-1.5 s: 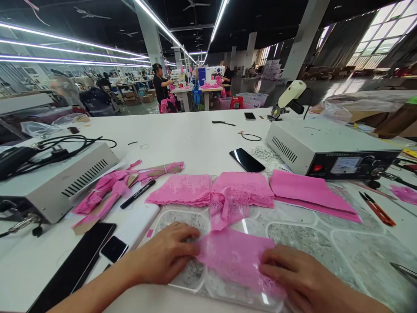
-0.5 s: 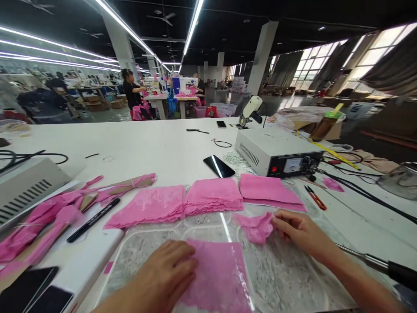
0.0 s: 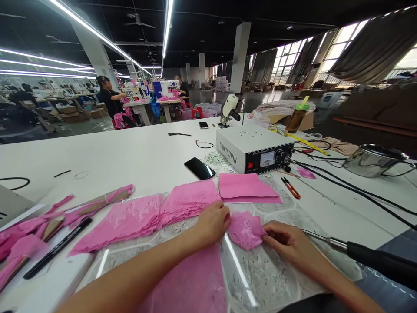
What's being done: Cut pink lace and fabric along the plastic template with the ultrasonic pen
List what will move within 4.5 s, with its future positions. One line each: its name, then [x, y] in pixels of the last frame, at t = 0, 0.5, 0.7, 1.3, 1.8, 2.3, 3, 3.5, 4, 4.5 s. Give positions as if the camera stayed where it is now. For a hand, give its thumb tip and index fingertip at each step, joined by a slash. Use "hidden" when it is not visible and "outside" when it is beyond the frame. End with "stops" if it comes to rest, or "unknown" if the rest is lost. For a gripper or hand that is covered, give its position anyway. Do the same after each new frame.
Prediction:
pink lace piece: [192, 285] [192, 285] [192, 285] [192, 285] [192, 285] [190, 300] [214, 234] stops
pink lace piece: [246, 230] [250, 218] [253, 209] [276, 199] [296, 265] [271, 273] [273, 248] stops
plain pink fabric piece: hidden hidden hidden hidden hidden hidden [246, 186] [243, 185] [240, 184] [268, 236]
left hand: [232, 220]/[229, 217] [244, 211]/[248, 215] [243, 225]/[240, 210] [260, 220]/[253, 222] [249, 269]/[253, 269] [217, 288]/[232, 268] [228, 199]/[227, 190] [231, 193]/[231, 187] [232, 184]/[231, 179] [250, 249]/[252, 262]
right hand: [260, 233]/[262, 243] [246, 217]/[246, 215] [247, 198]/[252, 207] [269, 188]/[268, 192] [314, 248]/[311, 251] [286, 264]/[268, 248] [243, 198]/[236, 196] [244, 192]/[242, 198] [253, 189]/[246, 189] [304, 248]/[290, 244]

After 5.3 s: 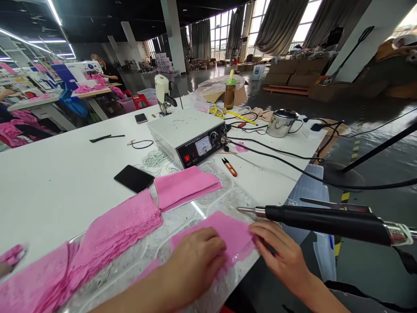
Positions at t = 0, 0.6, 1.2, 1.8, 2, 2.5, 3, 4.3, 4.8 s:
plain pink fabric piece: [222, 233] [211, 234] [210, 232] [206, 249] [207, 264] outside outside outside outside
plain pink fabric piece: hidden hidden hidden hidden [240, 238] [218, 254] stops
left hand: [220, 255]/[224, 261] [243, 234]/[247, 242] [244, 234]/[247, 243] [237, 231]/[239, 236] [223, 224]/[223, 230] outside outside outside outside
right hand: [257, 234]/[248, 233] [260, 235]/[249, 231] [260, 232]/[251, 232] [250, 244]/[250, 236] [225, 259]/[234, 256] outside [164, 296]/[153, 306] [159, 298]/[150, 303] outside

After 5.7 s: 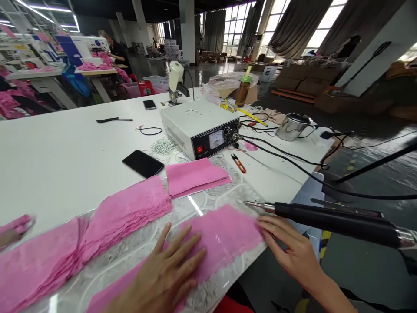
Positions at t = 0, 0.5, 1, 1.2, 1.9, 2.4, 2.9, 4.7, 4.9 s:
black ultrasonic cutting pen: [336, 223] [336, 223] [336, 223] [336, 223] [337, 224] [344, 211] [399, 239] hidden hidden
left hand: [196, 274]/[208, 249] [189, 278]/[202, 254] [194, 276]/[203, 257] [193, 273]/[201, 257] [229, 251]/[248, 238] [232, 254]/[250, 239] [235, 256]/[250, 239] [195, 272]/[201, 259] [199, 276]/[204, 256]
right hand: [265, 231]/[255, 225] [269, 227]/[263, 227] [270, 229]/[267, 231] [271, 229]/[270, 234] [285, 224]/[290, 206] [314, 202]/[312, 189] [370, 220]/[358, 221] unknown

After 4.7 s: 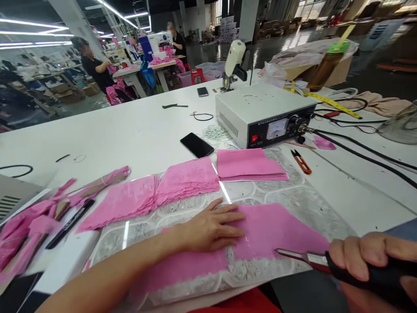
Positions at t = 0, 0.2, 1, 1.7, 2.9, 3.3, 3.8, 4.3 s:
black ultrasonic cutting pen: hidden hidden [320, 266] [317, 265] [297, 269] [293, 277] [291, 275] [295, 276]
left hand: [236, 243]/[242, 237] [239, 249]/[244, 236] [237, 253]/[244, 238] [239, 252]/[246, 234] [197, 281]/[210, 268] [195, 279]/[209, 269] stops

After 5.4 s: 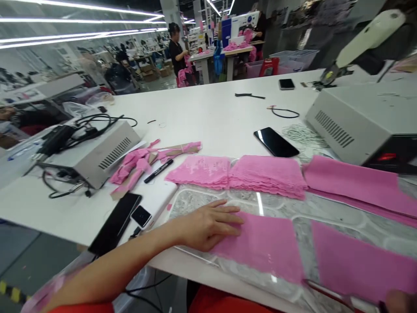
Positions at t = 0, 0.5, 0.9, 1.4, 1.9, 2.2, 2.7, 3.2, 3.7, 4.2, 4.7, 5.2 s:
black ultrasonic cutting pen: hidden hidden [246, 254] [244, 256] [263, 247] [338, 220] outside outside outside outside outside outside
left hand: [226, 235]/[240, 240] [192, 241]/[209, 242] [192, 241]/[209, 246] [193, 243]/[209, 247] [191, 242]/[209, 244] [209, 241]/[227, 239] [261, 256]/[276, 236] [267, 258]/[285, 239] [266, 259]/[285, 239] [259, 261]/[274, 237] [226, 253]/[240, 238] [224, 249]/[235, 237]

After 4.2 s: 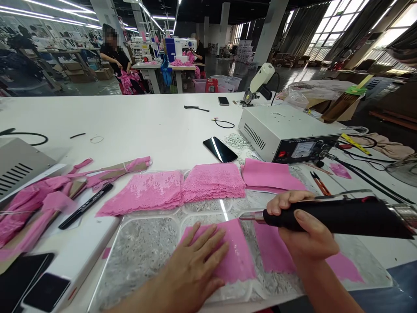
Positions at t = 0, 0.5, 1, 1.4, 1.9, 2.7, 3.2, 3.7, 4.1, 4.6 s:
black ultrasonic cutting pen: [332, 217] [340, 236] [341, 232] [351, 235] [354, 254] [301, 223] [289, 219] [267, 219] [248, 219] [226, 215]
left hand: [221, 279]/[229, 246] [187, 288]/[200, 262] [185, 284]/[195, 262] [185, 286]/[196, 262] [182, 292]/[194, 271] [177, 299]/[185, 274] [177, 305]/[185, 277] [172, 312]/[180, 282] outside/[176, 287] outside/[170, 294]
right hand: [295, 210]/[293, 204] [307, 231]/[299, 222] [305, 228]/[298, 220] [316, 233]/[306, 223] [323, 251]/[310, 240] [270, 217]/[267, 211] [262, 213]/[261, 209] [240, 213]/[240, 210] [225, 213]/[225, 209] [203, 213]/[204, 208]

